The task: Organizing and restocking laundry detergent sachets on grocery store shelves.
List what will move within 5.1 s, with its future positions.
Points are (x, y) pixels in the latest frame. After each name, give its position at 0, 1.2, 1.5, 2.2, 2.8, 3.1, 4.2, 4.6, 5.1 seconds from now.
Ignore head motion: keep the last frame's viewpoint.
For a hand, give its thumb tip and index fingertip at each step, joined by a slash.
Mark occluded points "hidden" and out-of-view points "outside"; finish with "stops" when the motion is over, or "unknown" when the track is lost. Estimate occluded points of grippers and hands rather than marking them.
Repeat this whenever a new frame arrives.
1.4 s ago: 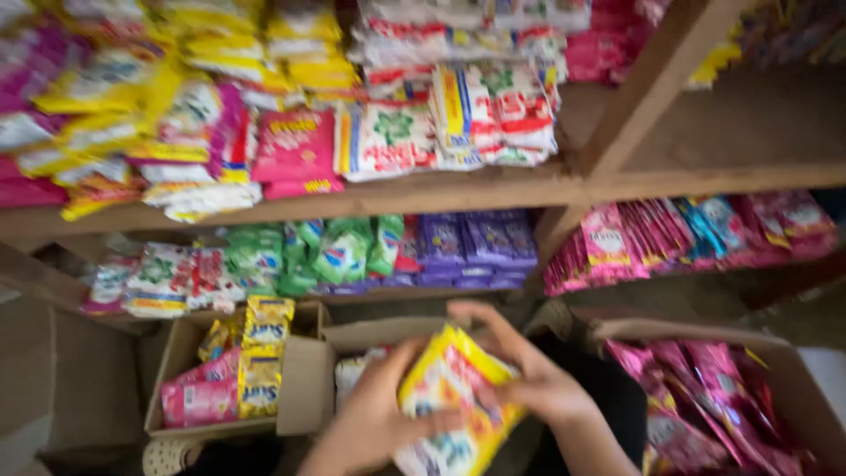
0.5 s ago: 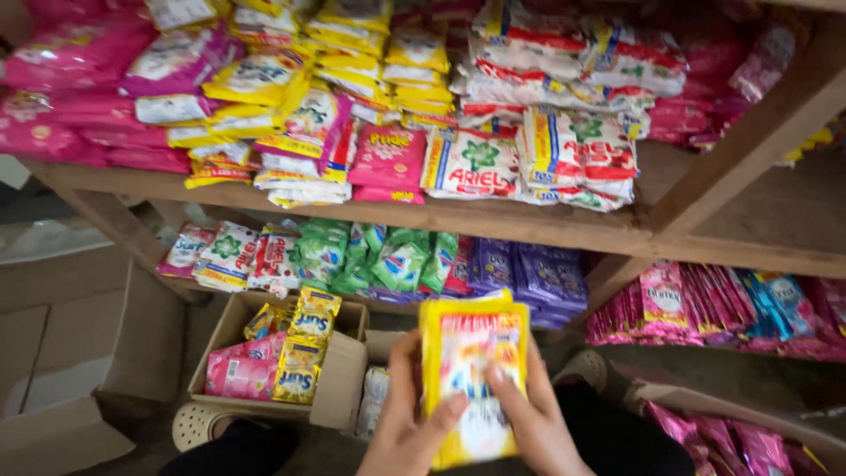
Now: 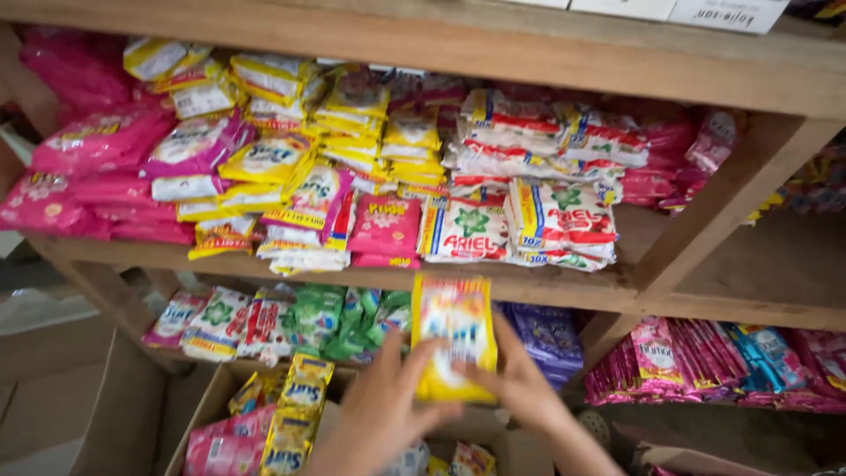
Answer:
yellow Surf sachet bundle: (453, 337) (418, 116) stops
white Ariel sachet bundle: (387, 472) (387, 472) (387, 472) outside (389, 474) outside (465, 432) (453, 450) (451, 460)
left hand: (455, 410)/(441, 338) (413, 178)/(394, 125) (398, 377)/(401, 350) outside outside outside (424, 461)/(416, 391) (415, 467)/(435, 423) (422, 470)/(430, 429)
right hand: (456, 369)/(470, 311) (453, 189)/(457, 165) (429, 362)/(433, 336) outside outside outside (492, 434)/(487, 404) (495, 420)/(482, 405) (500, 410)/(458, 421)

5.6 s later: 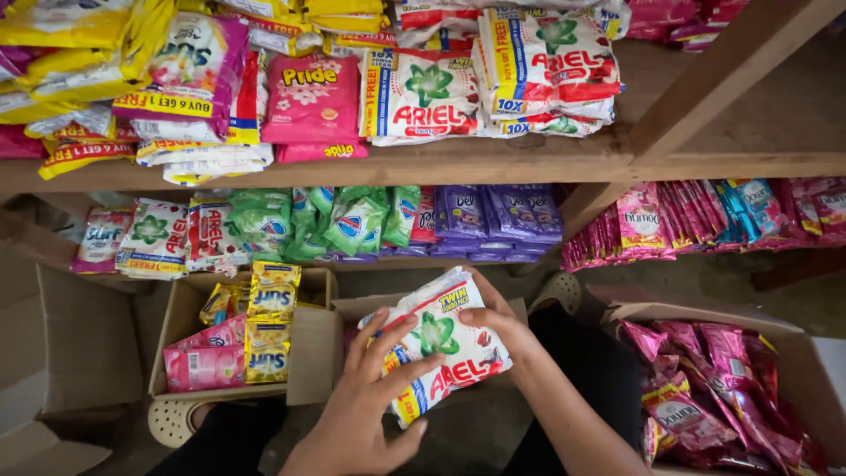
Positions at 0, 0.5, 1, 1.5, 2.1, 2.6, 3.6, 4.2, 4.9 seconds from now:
white Ariel sachet bundle: (436, 344) (423, 320) (410, 173) (423, 49) (425, 43) (420, 67) stops
yellow Surf sachet strip: (427, 359) (427, 359) (427, 359) (427, 359) (427, 359) (427, 359) (418, 363) (415, 351) (363, 310)
left hand: (420, 424)/(437, 360) (387, 343)/(380, 310) (351, 181)/(356, 158) (409, 30)/outside (461, 99)/(477, 32) (474, 209)/(478, 140) (379, 429)/(374, 407) (385, 397)/(381, 353) (349, 299)/(366, 288)
right hand: (466, 315)/(449, 270) (475, 302)/(475, 252) (516, 175)/(543, 108) (524, 114)/(557, 53) (518, 111)/(546, 36) (480, 182)/(519, 127) (430, 373)/(429, 339) (422, 357)/(414, 341) (411, 355)/(403, 316)

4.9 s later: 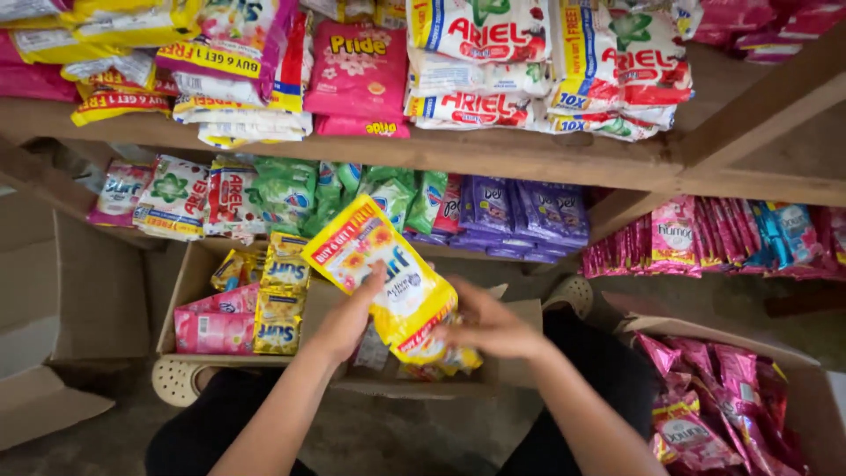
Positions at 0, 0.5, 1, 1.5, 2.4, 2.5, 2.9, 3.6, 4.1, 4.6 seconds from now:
yellow Surf sachet strip: (387, 280) (407, 284) (434, 310) (397, 287) (361, 269) (359, 270) (391, 294) (449, 281) (455, 316) (468, 290)
left hand: (374, 268)/(390, 258) (370, 251)/(378, 242) (428, 311)/(420, 286) (378, 265)/(378, 265) (260, 223)/(267, 225) (256, 220)/(266, 223) (349, 259)/(346, 256) (455, 332)/(431, 298) (459, 338)/(438, 288) (438, 313)/(437, 289)
right hand: (436, 332)/(428, 291) (437, 324)/(424, 321) (438, 309)/(430, 303) (415, 331)/(411, 290) (439, 291)/(435, 290) (441, 294)/(434, 293) (429, 307)/(434, 272) (460, 281)/(454, 253) (441, 289)/(437, 277) (486, 259)/(471, 258)

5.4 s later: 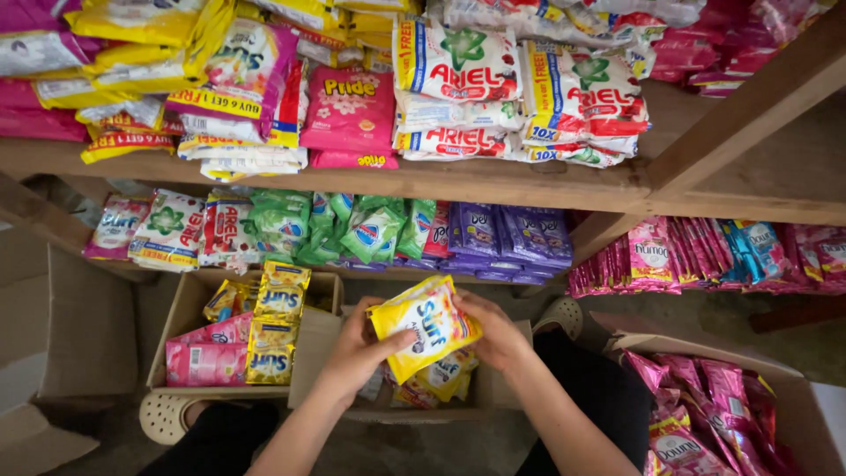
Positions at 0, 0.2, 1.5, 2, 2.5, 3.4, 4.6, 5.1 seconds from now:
yellow Surf sachet strip: (423, 327) (420, 329) (365, 262) outside outside hidden outside outside
yellow Surf sachet bundle: hidden hidden hidden hidden hidden (446, 364) (431, 380) (423, 371)
left hand: (410, 333)/(394, 307) (391, 315)/(395, 303) (320, 265)/(334, 245) outside outside (319, 279)/(318, 272) (396, 333)/(390, 304) (423, 374)/(422, 345)
right hand: (459, 297)/(445, 294) (450, 297)/(435, 296) (463, 279)/(465, 262) unknown

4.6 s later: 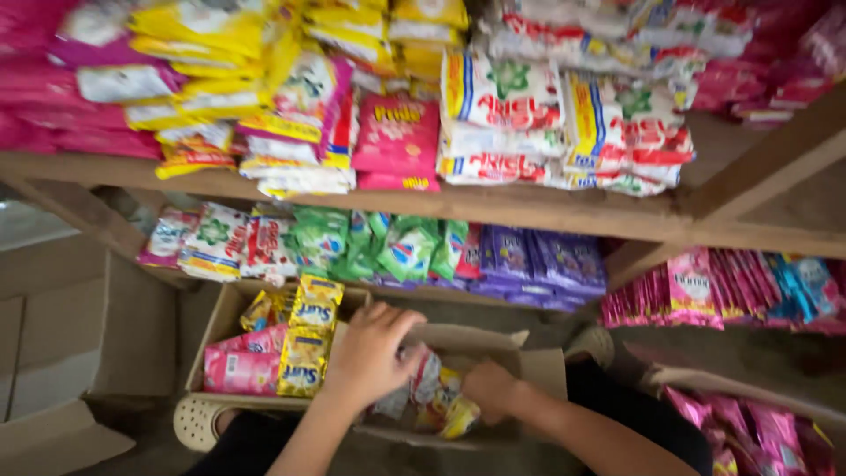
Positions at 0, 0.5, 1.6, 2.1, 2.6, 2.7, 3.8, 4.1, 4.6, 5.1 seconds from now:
yellow Surf sachet bundle: (453, 403) (449, 401) (453, 379) (453, 373) (482, 354) (481, 355) (463, 363) (411, 242) (393, 120) (420, 130)
left hand: (424, 352)/(419, 321) (448, 397)/(448, 366) (468, 417)/(434, 348) (464, 398)/(438, 338) (465, 383)/(489, 355) (464, 380)/(486, 353) (425, 378)/(449, 346) (362, 255)/(383, 228) (377, 164)/(386, 117) (418, 188)/(414, 134)
right hand: (491, 411)/(481, 397) (462, 371)/(451, 339) (447, 349)/(440, 341) (444, 347)/(436, 339) (474, 325)/(460, 331) (474, 325)/(457, 332) (497, 316)/(460, 332) (497, 321)/(473, 333) (498, 320)/(479, 335) (473, 333)/(460, 347)

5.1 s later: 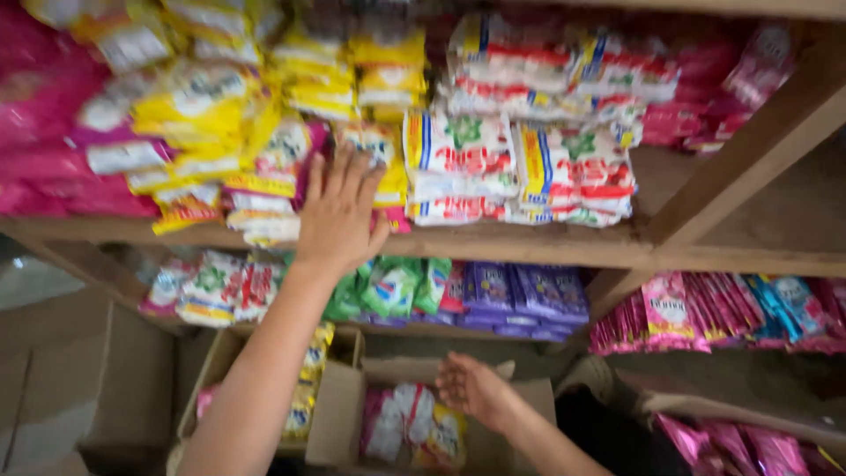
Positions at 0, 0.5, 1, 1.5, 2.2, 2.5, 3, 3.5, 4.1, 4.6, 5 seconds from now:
yellow Surf sachet bundle: (370, 161) (363, 180) stops
pink and white Surf sachet: (414, 410) (414, 410) (414, 410) (412, 396) (417, 400) (415, 404) (424, 387) (399, 389) (429, 385) (463, 366) (428, 398)
left hand: (384, 214)/(376, 166) (428, 376)/(426, 367) (400, 424)/(399, 411) (409, 396)/(401, 370) (408, 398)/(412, 376) (405, 395)/(408, 381) (411, 386)/(408, 378) (383, 349)/(388, 346) (403, 375)/(401, 381) (423, 384)/(419, 385) (392, 364)/(401, 355)
right hand: (457, 353)/(445, 368) (481, 344)/(480, 353) (469, 355)/(466, 351) (466, 357)/(465, 355) (462, 361)/(461, 359) (461, 361)/(460, 361) (458, 360)/(456, 358) (431, 372)/(419, 361) (460, 350)/(456, 340) (474, 333)/(479, 324) (441, 447)/(420, 426)

